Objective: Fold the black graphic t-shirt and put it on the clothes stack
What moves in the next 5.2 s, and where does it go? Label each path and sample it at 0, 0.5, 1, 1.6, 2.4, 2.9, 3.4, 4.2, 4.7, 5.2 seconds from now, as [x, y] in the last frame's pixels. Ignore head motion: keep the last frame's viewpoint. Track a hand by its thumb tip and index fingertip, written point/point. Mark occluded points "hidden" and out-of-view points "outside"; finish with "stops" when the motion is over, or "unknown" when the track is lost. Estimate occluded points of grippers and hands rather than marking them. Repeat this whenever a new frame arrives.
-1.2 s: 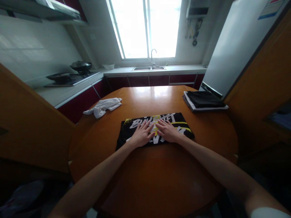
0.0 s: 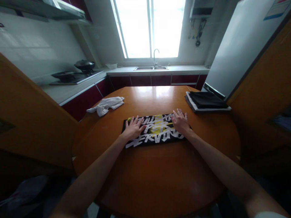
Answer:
black graphic t-shirt: [157, 129] [159, 129] [159, 129] [159, 129] [163, 129] [164, 129] [165, 129] [169, 127] [170, 126] [176, 123]
left hand: [145, 125]/[143, 118] [125, 122]/[124, 125] [130, 121]/[126, 125] [130, 122]/[127, 122] [148, 129]/[146, 129] [151, 131]/[149, 131] [151, 124]/[154, 125] [165, 143]/[171, 132] [163, 134]/[170, 127] [185, 133]/[189, 126]
right hand: [172, 117]/[173, 111] [170, 120]/[170, 115] [169, 121]/[169, 117] [168, 121]/[168, 118] [153, 135]/[149, 126] [153, 132]/[149, 127] [161, 119]/[157, 118] [167, 121]/[167, 114] [169, 120]/[168, 112] [182, 116]/[179, 108]

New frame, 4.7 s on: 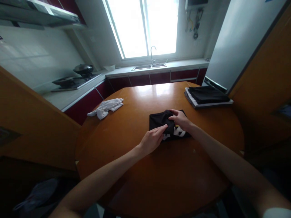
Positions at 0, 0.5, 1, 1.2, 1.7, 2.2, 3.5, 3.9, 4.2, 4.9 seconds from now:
black graphic t-shirt: [169, 124] [175, 121] [175, 123] [175, 123] stops
left hand: [162, 133]/[169, 126] [185, 131]/[189, 123] [186, 133]/[189, 128] [190, 138]/[192, 130] [172, 122]/[170, 114] [165, 118]/[161, 112] [166, 140]/[170, 136] [171, 120]/[166, 112] [164, 116]/[158, 111] [176, 129]/[172, 118]
right hand: [168, 118]/[167, 110] [182, 113]/[178, 105] [181, 113]/[180, 107] [182, 112]/[181, 107] [173, 113]/[172, 108] [173, 113]/[175, 108] [169, 121]/[168, 115] [171, 116]/[174, 109] [180, 111]/[183, 108] [173, 117]/[172, 111]

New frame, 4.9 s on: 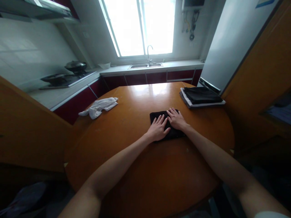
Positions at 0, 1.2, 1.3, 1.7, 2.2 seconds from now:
left hand: [170, 129]/[167, 118] [158, 119]/[157, 113] [158, 118]/[157, 113] [174, 130]/[174, 121] [176, 132]/[176, 124]
right hand: [168, 117]/[167, 111] [168, 115]/[171, 109] [171, 113]/[174, 108] [180, 112]/[181, 115] [174, 118]/[179, 119]

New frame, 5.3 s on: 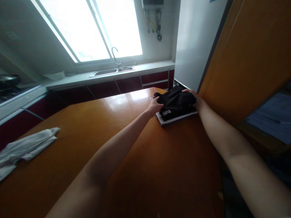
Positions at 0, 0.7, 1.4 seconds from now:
left hand: [164, 106]/[159, 97] [170, 101]/[166, 96] [171, 107]/[167, 101]
right hand: [183, 91]/[182, 96] [169, 95]/[170, 94] [185, 98]/[185, 93]

